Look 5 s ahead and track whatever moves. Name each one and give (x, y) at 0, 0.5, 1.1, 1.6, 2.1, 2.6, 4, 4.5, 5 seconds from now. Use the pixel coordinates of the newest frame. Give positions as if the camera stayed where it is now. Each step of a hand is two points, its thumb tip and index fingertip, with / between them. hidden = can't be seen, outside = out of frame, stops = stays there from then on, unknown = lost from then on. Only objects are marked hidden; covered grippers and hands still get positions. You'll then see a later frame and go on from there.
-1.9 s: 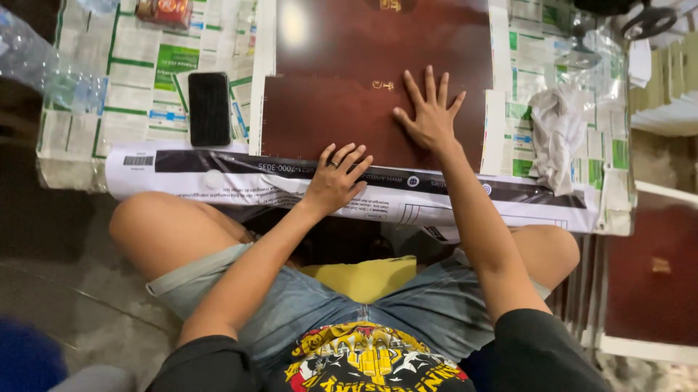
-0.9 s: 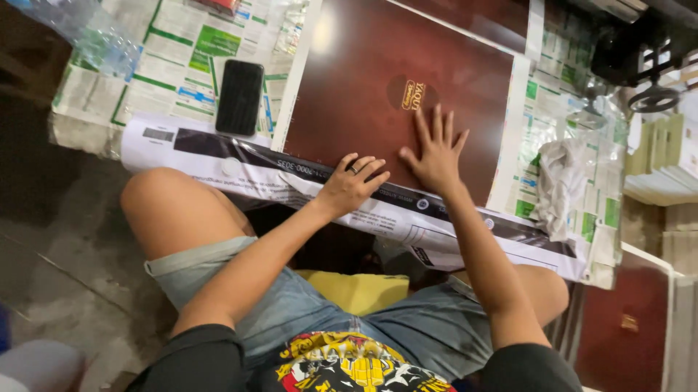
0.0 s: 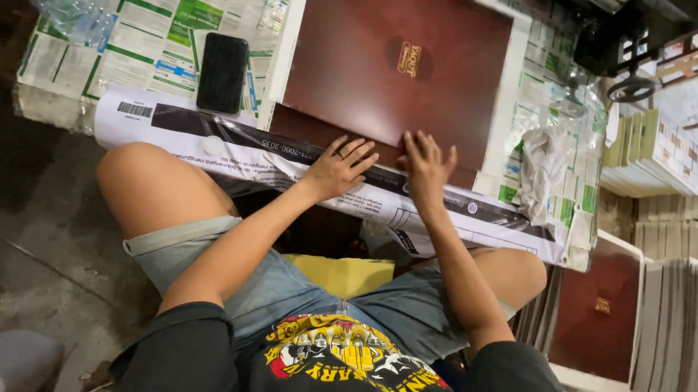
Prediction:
maroon printed sheet: (406, 60) (419, 34) (430, 16) outside (489, 11) hidden hidden hidden hidden
maroon printed sheet: (322, 131) (322, 131) (322, 131) (322, 131) (322, 131) (409, 86) (422, 26) (428, 13) (455, 3)
left hand: (365, 178)/(376, 157) (367, 180)/(379, 157) (369, 181)/(381, 158) (366, 179)/(378, 155) (365, 176)/(373, 150) (374, 182)/(389, 168) (370, 187)/(385, 162) (369, 184)/(385, 160) (367, 178)/(382, 157)
right hand: (405, 155)/(412, 135) (394, 143)/(417, 109) (410, 87)/(431, 57) (409, 66)/(435, 35) (388, 179)/(403, 137) (436, 151)/(439, 139) (402, 93)/(425, 59) (411, 67)/(437, 36) (391, 166)/(409, 120)

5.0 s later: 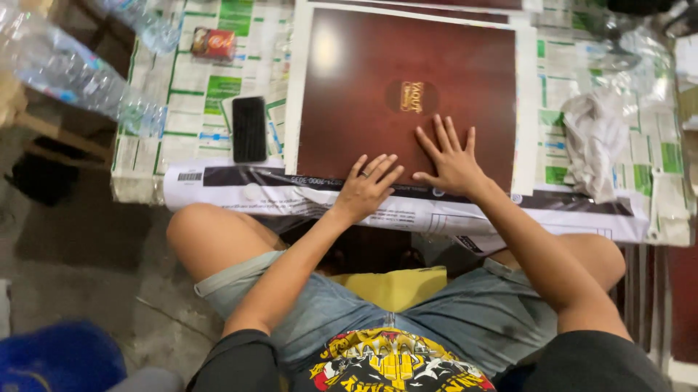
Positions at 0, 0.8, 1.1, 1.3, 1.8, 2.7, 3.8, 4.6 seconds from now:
maroon printed sheet: (410, 97) (425, 99) (454, 100) (452, 80) (437, 62) (425, 2) outside hidden
maroon printed sheet: hidden hidden hidden (419, 158) (419, 158) (419, 158) (447, 114) (427, 30)
left hand: (390, 190)/(399, 167) (386, 188)/(386, 160) (386, 207)/(385, 181) (382, 188)/(381, 165) (384, 164)/(383, 140) (367, 190)/(370, 162) (370, 178)/(370, 157) (366, 98)/(369, 82)
right hand: (413, 174)/(422, 125) (426, 197)/(426, 146) (443, 168)/(444, 134) (454, 152)/(461, 131) (415, 184)/(425, 147) (426, 107)/(443, 70) (446, 177)/(431, 157) (424, 195)/(426, 164)

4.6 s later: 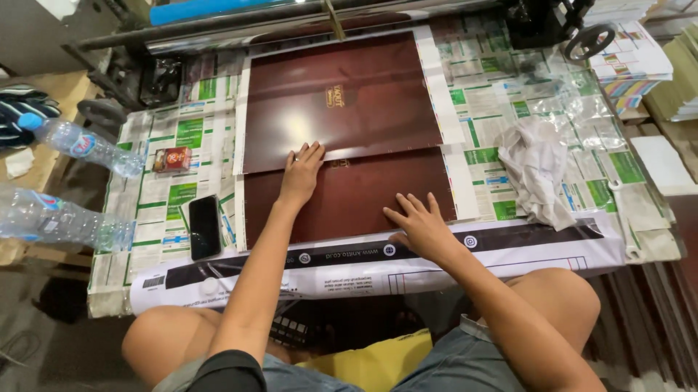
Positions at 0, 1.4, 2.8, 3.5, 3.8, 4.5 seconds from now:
maroon printed sheet: (337, 98) (345, 51) hidden hidden hidden hidden
maroon printed sheet: (344, 185) (351, 147) (339, 88) (334, 49) (318, 63) hidden
maroon printed sheet: hidden hidden (349, 165) (349, 165) (349, 165) (332, 157)
left hand: (320, 162)/(321, 148) (350, 237)/(357, 208) (357, 144)/(345, 123) (371, 149)/(359, 121) (349, 268)/(349, 243) (363, 283)/(354, 242)
right hand: (392, 239)/(386, 209) (412, 212)/(392, 197) (397, 235)/(396, 218) (397, 243)/(385, 207) (410, 225)/(387, 206) (381, 238)/(379, 207)

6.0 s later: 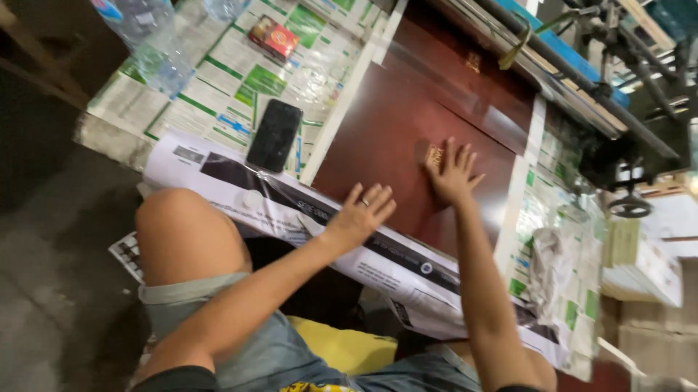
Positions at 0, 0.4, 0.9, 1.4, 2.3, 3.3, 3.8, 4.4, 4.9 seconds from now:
maroon printed sheet: (469, 63) (483, 75) hidden hidden hidden hidden hidden hidden hidden
maroon printed sheet: (428, 158) (428, 158) (441, 142) (447, 114) (462, 74) hidden hidden hidden hidden
maroon printed sheet: hidden hidden (339, 208) (339, 208) (339, 208) (434, 148) (473, 124) (481, 101) (477, 87)
left hand: (376, 222)/(390, 204) (369, 209)/(381, 193) (375, 243)/(388, 230) (380, 240)/(384, 233) (378, 228)/(388, 218) (381, 251)/(398, 225) (381, 251)/(399, 225) (378, 238)/(394, 218) (373, 237)/(389, 219)
right hand: (427, 167)/(452, 144) (411, 244)/(424, 212) (438, 223)/(444, 205) (420, 199)/(442, 173) (427, 164)/(453, 140) (412, 229)/(425, 207) (416, 199)/(440, 175) (422, 158)/(444, 136) (423, 138)/(445, 118)

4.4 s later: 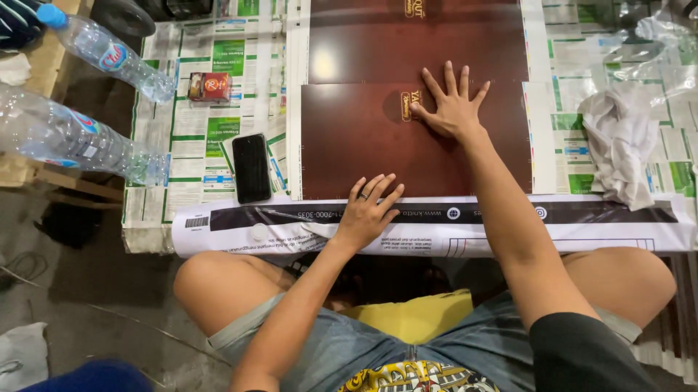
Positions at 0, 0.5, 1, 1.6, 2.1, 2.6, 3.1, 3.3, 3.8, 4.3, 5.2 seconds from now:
maroon printed sheet: (414, 20) (413, 3) outside hidden hidden hidden hidden hidden hidden hidden hidden
maroon printed sheet: (411, 111) (411, 111) (411, 111) (419, 110) (420, 85) (415, 37) (406, 2) outside outside hidden hidden
maroon printed sheet: hidden hidden hidden (412, 127) (412, 127) (412, 127) (412, 127) (412, 127) (412, 127) (445, 114) (417, 33)
left hand: (397, 214)/(401, 188) (391, 215)/(397, 191) (373, 195)/(368, 165) (390, 208)/(394, 190) (392, 219)/(392, 186) (392, 218)/(392, 186) (391, 216)/(391, 184) (390, 216)/(390, 184) (390, 210)/(391, 182) (387, 222)/(391, 202) (383, 222)/(382, 193)
right hand: (410, 109)/(425, 70) (402, 87)/(420, 49) (416, 197)/(423, 155) (438, 181)/(437, 159) (421, 190)/(430, 157) (413, 140)/(433, 98) (408, 98)/(427, 58) (408, 88)/(429, 51) (425, 201)/(430, 155) (459, 175)/(443, 154) (398, 132)/(413, 90)

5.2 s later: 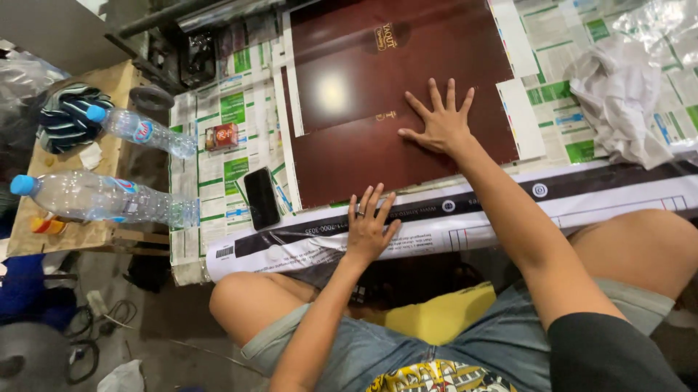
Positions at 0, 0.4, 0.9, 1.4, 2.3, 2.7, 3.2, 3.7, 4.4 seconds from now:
maroon printed sheet: (387, 41) (378, 14) outside outside hidden hidden hidden hidden hidden
maroon printed sheet: (393, 135) (393, 135) (393, 135) (380, 115) (381, 66) (373, 30) (371, 5) (371, 5) hidden
right hand: (400, 134)/(408, 92) (393, 108)/(402, 66) (413, 176)/(413, 127) (460, 165)/(431, 151) (430, 159)/(436, 120) (418, 122)/(426, 82) (407, 100)/(420, 61) (437, 191)/(434, 153) (448, 170)/(438, 151)

